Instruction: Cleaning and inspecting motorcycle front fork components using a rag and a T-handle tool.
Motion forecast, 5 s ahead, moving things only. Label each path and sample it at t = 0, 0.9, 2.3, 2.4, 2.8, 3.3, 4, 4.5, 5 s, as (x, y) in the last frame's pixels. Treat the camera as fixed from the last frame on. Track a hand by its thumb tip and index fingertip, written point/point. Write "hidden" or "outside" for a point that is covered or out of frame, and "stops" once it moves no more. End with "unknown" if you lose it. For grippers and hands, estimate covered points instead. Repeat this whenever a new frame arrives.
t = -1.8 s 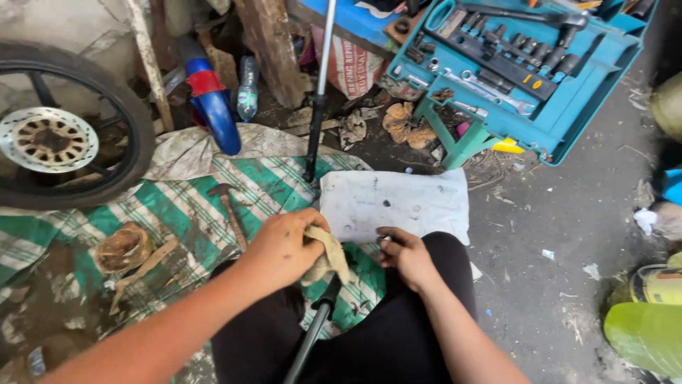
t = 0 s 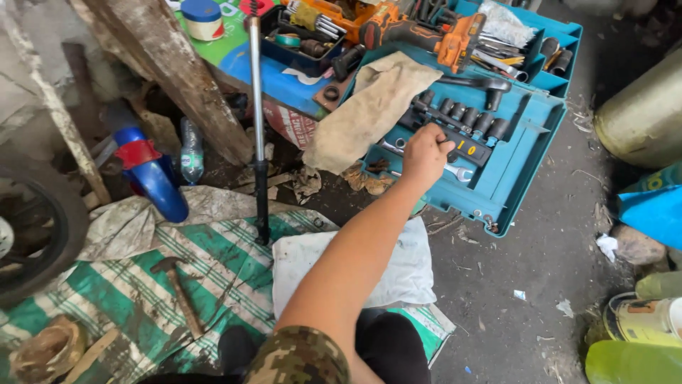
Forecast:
black deep socket tool: (448, 137) outside outside outside outside outside outside outside outside
left hand: (452, 145)/(440, 144) outside outside outside outside outside outside outside outside
right hand: (307, 372)/(304, 357) outside/(254, 378) outside outside outside outside outside outside outside

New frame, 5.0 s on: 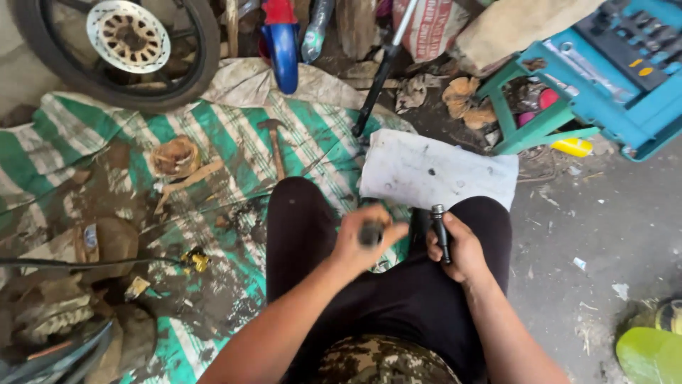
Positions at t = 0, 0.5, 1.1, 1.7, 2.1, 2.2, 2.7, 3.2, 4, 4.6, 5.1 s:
fork leg with chrome tube and black lower: (370, 233) (439, 141) (447, 136) (451, 130) (454, 133) (455, 126) (454, 124) (456, 132) (446, 126) (408, 79) (399, 121)
black deep socket tool: (442, 239) (529, 143) (429, 75) (452, 35) (445, 60) (451, 42) (497, 110) (495, 113) (454, 213) (448, 180) (420, 191)
silver threaded fork cap: (437, 211) (529, 108) (405, 67) (426, 30) (419, 56) (425, 37) (475, 64) (477, 62) (445, 187) (433, 160) (405, 180)
left hand: (408, 229)/(385, 236) (447, 148)/(421, 168) (448, 150)/(434, 160) (453, 144)/(435, 161) (455, 148)/(439, 164) (457, 148)/(437, 163) (459, 148)/(440, 162) (457, 152)/(443, 162) (453, 149)/(425, 165) (428, 154)/(408, 156) (445, 178)/(423, 182)
right hand: (448, 214)/(434, 217) (520, 127)/(518, 134) (423, 65)/(431, 44) (446, 29)/(441, 31) (432, 63)/(429, 57) (433, 50)/(430, 50) (506, 53)/(467, 89) (513, 58)/(466, 84) (458, 185)/(444, 199) (441, 158)/(432, 175) (411, 169)/(407, 191)

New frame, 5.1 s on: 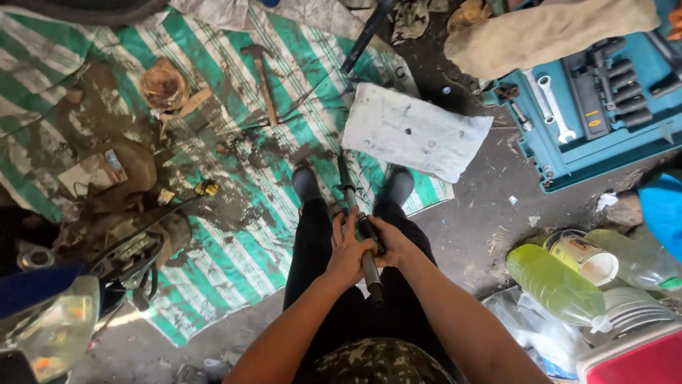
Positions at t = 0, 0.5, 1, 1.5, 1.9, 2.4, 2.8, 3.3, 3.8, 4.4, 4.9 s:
fork leg with chrome tube and black lower: (358, 229) (355, 231) (357, 229) (366, 235) (368, 241) (370, 258) (371, 254) (360, 229) stops
black deep socket tool: (372, 236) (369, 246) (377, 237) (449, 249) (419, 264) (378, 253) (376, 259) (409, 279) (410, 313) (419, 320) (422, 323)
silver threaded fork cap: (362, 219) hidden hidden hidden (402, 247) (379, 245) (363, 243) (396, 261) (403, 304) (411, 307) (410, 309)
left hand: (387, 262)/(371, 252) (358, 214)/(368, 240) (361, 222)/(376, 246) (372, 236)/(374, 244) (383, 242)/(384, 249) (379, 253)/(382, 270) (367, 234)/(380, 251) (365, 212)/(361, 220) (370, 220)/(367, 226) stops
right hand: (370, 209)/(362, 230) (357, 218)/(359, 240) (364, 222)/(370, 233) (440, 243)/(443, 247) (409, 244)/(404, 260) (368, 230)/(370, 249) (368, 233)/(369, 253) (395, 265)/(402, 269) (406, 321)/(422, 315) (414, 331)/(424, 322) (417, 338)/(422, 312)

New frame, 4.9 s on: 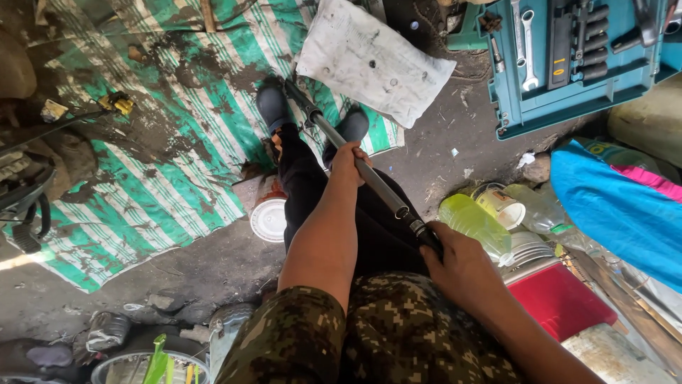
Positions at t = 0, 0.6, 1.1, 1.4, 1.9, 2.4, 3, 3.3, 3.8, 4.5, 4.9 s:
black deep socket tool: (430, 240) (428, 235) (424, 232) (421, 228) (419, 222) (422, 215) (424, 210) (428, 205) (427, 229) (433, 234) (430, 236)
silver threaded fork cap: (418, 226) (417, 223) (415, 220) (411, 216) (410, 211) (412, 204) (414, 202) (415, 203) (411, 213) (420, 221) (418, 222)
right hand: (428, 254)/(428, 229) (430, 251)/(431, 223) (426, 245)/(429, 223) (419, 239)/(424, 219) (414, 230)/(421, 211) (413, 223)/(420, 208) (414, 216)/(423, 202) (418, 208)/(426, 206) (432, 213)/(427, 227) (443, 242)/(439, 235) (433, 247)/(439, 231)

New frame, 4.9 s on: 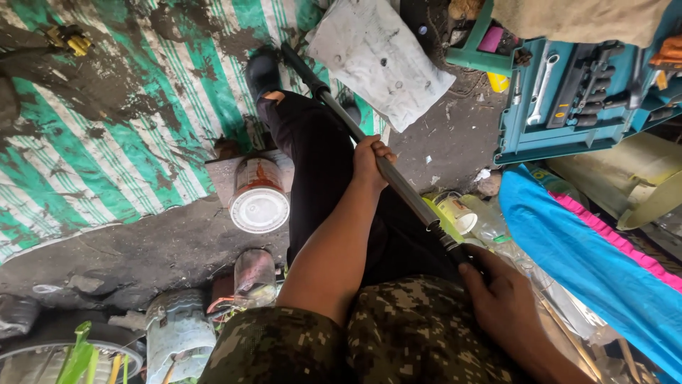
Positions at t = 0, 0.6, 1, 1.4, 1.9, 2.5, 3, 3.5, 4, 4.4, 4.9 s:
black deep socket tool: (460, 259) (461, 260) (452, 245) (446, 238) (449, 236) (445, 252) (454, 264) (459, 263) (455, 256) (461, 251) (459, 250)
silver threaded fork cap: (449, 242) (448, 244) (439, 231) (433, 226) (434, 226) (431, 233) (437, 241) (444, 242) (441, 235) (445, 233) (444, 231)
right hand: (466, 271)/(467, 254) (459, 276)/(470, 258) (448, 256)/(458, 243) (442, 246)/(449, 236) (439, 242)/(445, 237) (450, 236)/(437, 244) (462, 253)/(446, 257) (466, 279)/(460, 267) (452, 281)/(467, 256) (458, 268)/(469, 243) (456, 265)/(465, 246)

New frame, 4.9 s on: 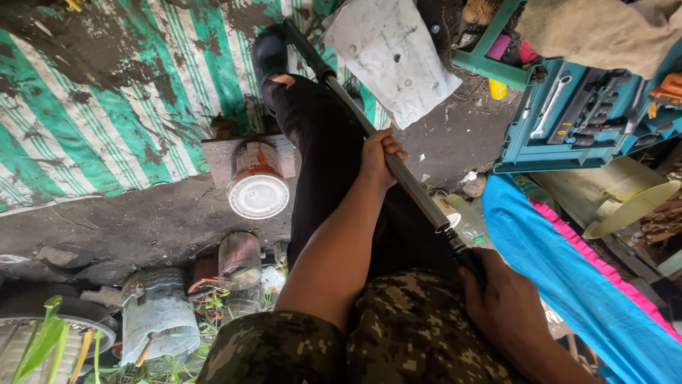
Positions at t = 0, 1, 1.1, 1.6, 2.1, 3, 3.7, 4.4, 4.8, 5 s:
black deep socket tool: (470, 263) (471, 266) (470, 266) (464, 260) (450, 246) (448, 259) (464, 258) (461, 249) (461, 246) (458, 238)
silver threaded fork cap: (456, 243) (457, 244) (456, 245) (452, 241) (439, 235) (434, 241) (447, 233) (450, 235) (445, 230) (442, 226)
left hand: (388, 131)/(384, 136) (388, 131)/(383, 136) (388, 131)/(384, 136) (385, 131)/(380, 138) (390, 136)/(386, 141) (384, 138)/(376, 148) (388, 131)/(379, 140) (384, 129)/(378, 134) (389, 131)/(381, 138) (391, 132)/(383, 140)
right hand: (466, 278)/(476, 260) (466, 281)/(475, 258) (465, 281)/(476, 258) (460, 273)/(470, 258) (444, 253)/(454, 246) (453, 241)/(440, 248) (470, 241)/(455, 248) (466, 264)/(466, 255) (454, 257)/(462, 244) (446, 245)/(456, 237)

